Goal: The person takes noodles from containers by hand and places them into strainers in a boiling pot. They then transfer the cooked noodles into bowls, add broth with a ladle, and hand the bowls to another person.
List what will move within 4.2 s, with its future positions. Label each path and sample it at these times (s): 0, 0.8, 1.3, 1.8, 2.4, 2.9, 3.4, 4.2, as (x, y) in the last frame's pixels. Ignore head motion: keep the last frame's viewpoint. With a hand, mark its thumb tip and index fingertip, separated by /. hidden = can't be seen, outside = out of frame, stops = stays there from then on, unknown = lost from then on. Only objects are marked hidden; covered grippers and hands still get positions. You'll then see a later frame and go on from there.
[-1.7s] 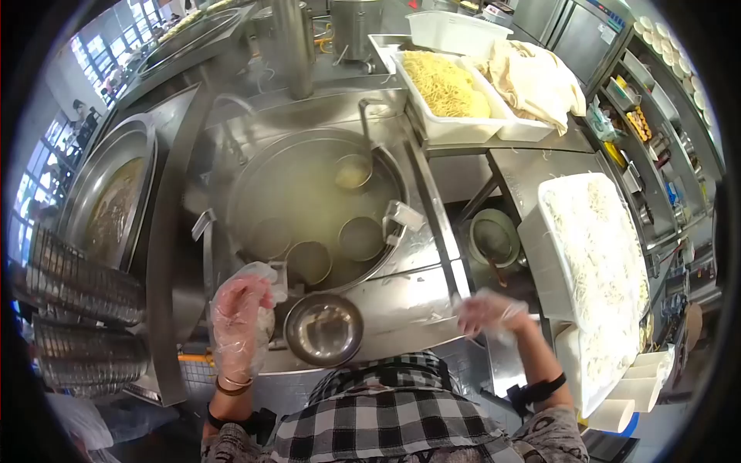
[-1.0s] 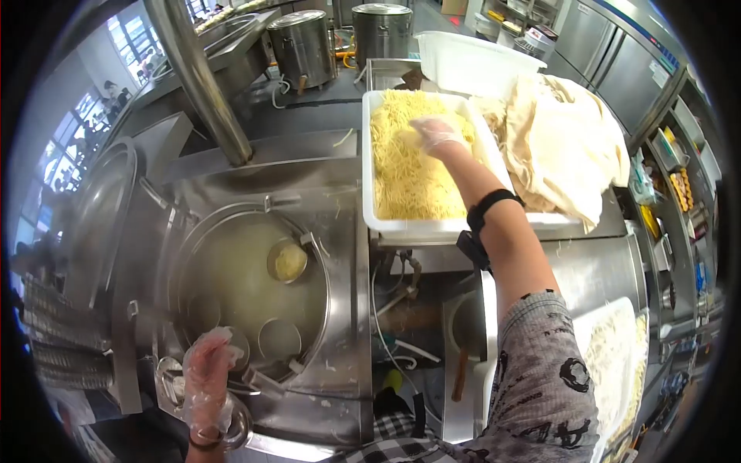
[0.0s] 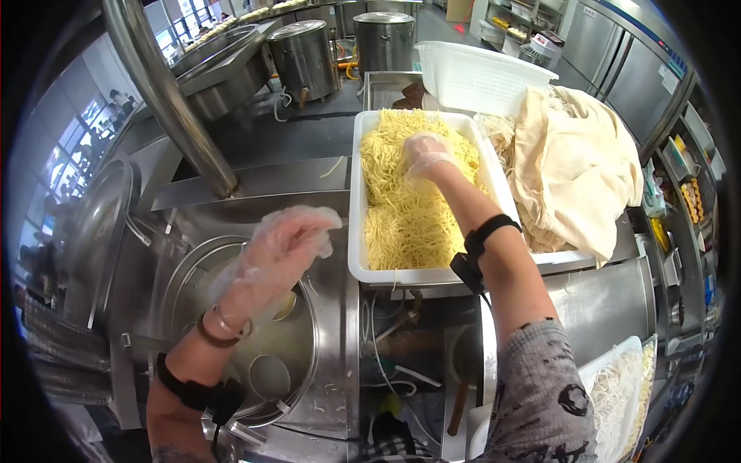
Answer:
bunch of yellow noodles: (419, 168) (464, 64) (381, 108) (140, 284) (167, 373) hidden hidden hidden
bunch of yellow noodles: hidden hidden hidden hidden hidden hidden (415, 166) (446, 80)
left hand: (318, 238)/(329, 223) (432, 70)/(447, 54) (373, 104)/(387, 76) (113, 322)/(91, 267) (147, 369)/(143, 347) (178, 386)/(168, 368) (189, 338)/(187, 317) (445, 66)/(462, 55)
right hand: (412, 161)/(410, 148) outside (400, 169)/(408, 158) (271, 302)/(287, 281) (201, 353)/(212, 364) (286, 175)/(297, 203) (402, 156)/(418, 136) (453, 33)/(450, 22)

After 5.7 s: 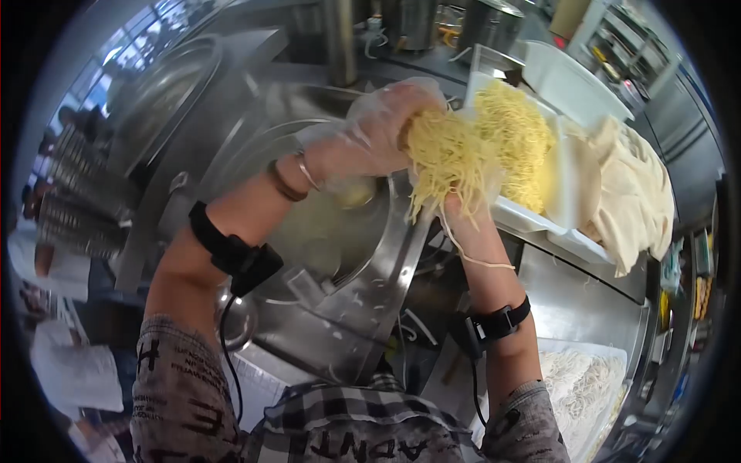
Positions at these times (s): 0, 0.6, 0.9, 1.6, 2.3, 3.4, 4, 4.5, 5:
long black chopsticks: hidden hidden hidden hidden hidden hidden hidden (335, 89) (328, 162)
bunch of yellow noodles: (448, 156) (249, 227) (295, 263) hidden hidden hidden hidden hidden hidden
left hand: (427, 152)/(439, 106) (247, 232)/(256, 214) (286, 244)/(284, 230) (194, 262)/(189, 242) (335, 168)/(350, 159) (302, 185)/(302, 182) (308, 172)/(304, 170) (364, 137)/(375, 133) (354, 278)/(360, 261)
right hand: (467, 134)/(440, 116) (274, 271)/(291, 266) (279, 237)/(298, 233) (329, 252)/(340, 248) (372, 347)/(372, 340) (357, 203)/(359, 198) (374, 186)/(372, 177) (361, 116)/(370, 117) (381, 151)/(374, 149)

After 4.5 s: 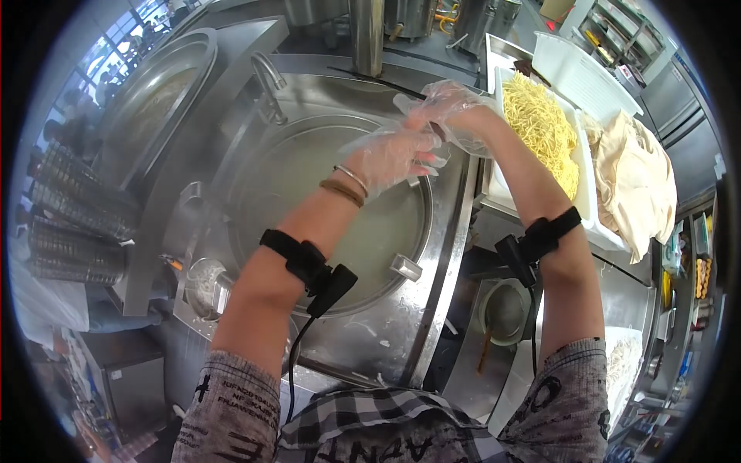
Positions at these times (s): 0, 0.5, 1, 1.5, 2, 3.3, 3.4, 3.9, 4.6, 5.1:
perforated steel noodle strainer: (379, 195) (390, 208) (388, 202) (385, 196) stops
perforated steel noodle strainer: hidden hidden (362, 249) (364, 260) (378, 248) stops
perforated steel noodle strainer: (287, 263) (287, 263) (287, 263) (287, 263) (287, 263) (265, 267) (272, 266) (349, 269) (334, 289) (322, 285)
steel bowl: (264, 343) (264, 343) (264, 343) (264, 343) (264, 343) (264, 343) (264, 343) (265, 337) (103, 361) (37, 297)
long black chopsticks: (388, 84) (377, 166) (387, 164) (379, 159) (414, 233) (385, 364) (346, 389) stops
left hand: (430, 141)/(434, 135) (411, 287)/(415, 269) (346, 286)/(361, 272) (401, 294)/(402, 290) (436, 299)/(439, 293) (186, 338)/(183, 333) (191, 358)/(188, 354) (250, 356)/(237, 347) (133, 394)/(128, 392) (54, 307)/(49, 306)
right hand: (417, 116)/(422, 116) (435, 153)/(425, 150) (444, 158)/(435, 156) (420, 167)/(418, 144) (432, 254)/(427, 241) (416, 367)/(420, 359) (368, 368)/(371, 349) (361, 364)/(345, 359) (363, 380)/(349, 369) (320, 363)/(312, 352)

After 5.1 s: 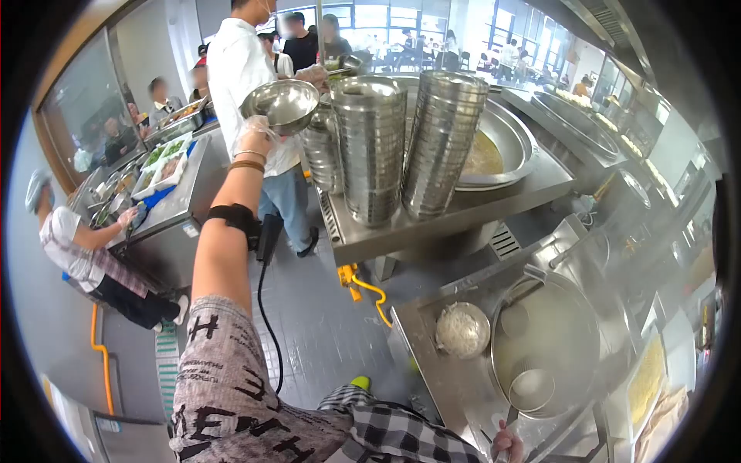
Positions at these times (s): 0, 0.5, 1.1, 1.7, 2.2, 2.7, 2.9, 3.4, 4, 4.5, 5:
perforated steel noodle strainer: (531, 389) (531, 388) (522, 386) (556, 349) (527, 349) (527, 388) stops
perforated steel noodle strainer: (514, 319) (514, 319) (514, 319) (514, 319) (514, 319) (514, 319) (514, 319) (517, 319) (562, 329) (553, 343) (582, 316)
steel bowl: (280, 106) (335, 68) (365, 62) (496, 389) (493, 407) (484, 393) stops
steel bowl: hidden hidden hidden hidden hidden hidden hidden hidden (510, 106) (477, 75) (586, 259)
left hand: (279, 140)/(271, 130) (331, 94)/(335, 92) (323, 83)/(325, 76) (481, 383)/(484, 363) (482, 403)/(479, 378) (469, 389)/(472, 369) (461, 379)/(468, 369) (544, 283)/(547, 284) (558, 202)/(550, 180) (458, 80)/(458, 74) (533, 252)/(542, 254)
right hand: (509, 434)/(502, 425) (507, 426)/(498, 418) (508, 431)/(503, 423) (501, 439)/(502, 435) (522, 436)/(524, 434) (550, 438)/(536, 433) (568, 422)/(562, 419) (570, 388)/(581, 381) (577, 355)/(571, 347) (555, 398)/(547, 389) (575, 376)/(572, 377)

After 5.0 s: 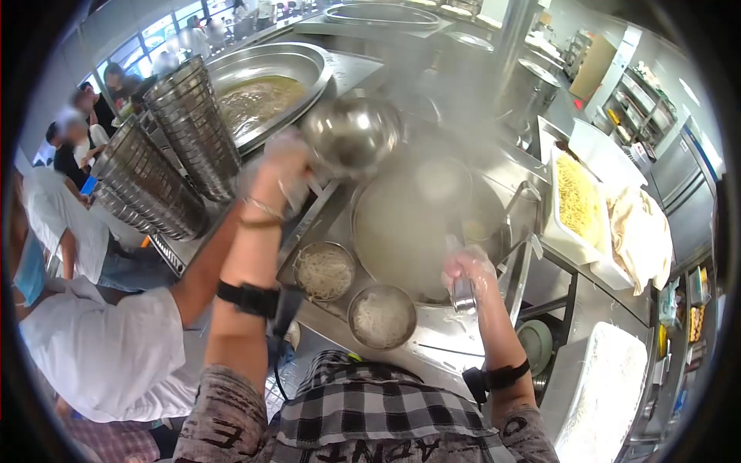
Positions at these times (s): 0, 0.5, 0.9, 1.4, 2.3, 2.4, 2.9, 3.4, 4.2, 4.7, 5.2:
perforated steel noodle strainer: (442, 182) (428, 166) (442, 145) (410, 230) (379, 225) (381, 228) (381, 228) hidden hidden hidden hidden
steel bowl: (351, 135) (423, 232) (388, 254) (260, 290) (132, 345) (121, 349) hidden hidden hidden hidden hidden
bunch of yellow noodles: hidden hidden hidden hidden hidden hidden hidden (595, 185) (587, 179) (613, 151) (603, 156)
left hand: (303, 166)/(314, 161) (387, 244)/(393, 216) (365, 273)/(358, 245) (248, 320)/(231, 296) (163, 355)/(153, 346) (171, 337)/(161, 328) (433, 225)/(416, 205) (580, 186)/(579, 179) (590, 177)/(590, 169) (612, 144)/(613, 140) (608, 162)/(612, 154)
right hand: (454, 253)/(454, 256) (448, 280)/(450, 270) (449, 287)/(447, 275) (408, 244)/(401, 245) (372, 215)/(365, 222) (380, 219)/(373, 231) (582, 219)/(586, 212) (603, 177)/(601, 175) (591, 184)/(588, 180) (611, 177)/(608, 170) (599, 188)/(594, 189)

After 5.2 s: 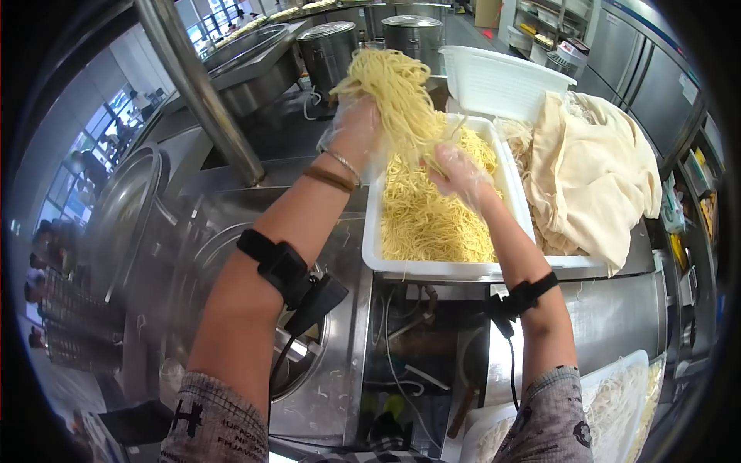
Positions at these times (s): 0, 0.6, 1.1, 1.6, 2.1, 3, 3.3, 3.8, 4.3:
bunch of yellow noodles: (394, 98) (262, 262) (240, 364) hidden hidden hidden hidden hidden hidden
bunch of yellow noodles: hidden hidden hidden hidden (462, 137) (426, 57) (419, 70) (389, 161) (290, 276)
left hand: (396, 107)/(402, 81) (244, 269)/(238, 231) (181, 382)/(185, 372) (175, 347)/(177, 340) (298, 209)/(308, 193) (437, 6)/outside (436, 26)/(439, 20) (384, 176)/(388, 148) (188, 295)/(192, 274)
right hand: (427, 161)/(425, 164) (283, 207)/(249, 210) (239, 358)/(242, 344) (417, 199)/(423, 177) (472, 103)/(465, 104) (478, 167)/(479, 164) (454, 110)/(455, 90) (406, 139)/(396, 130) (308, 239)/(267, 235)

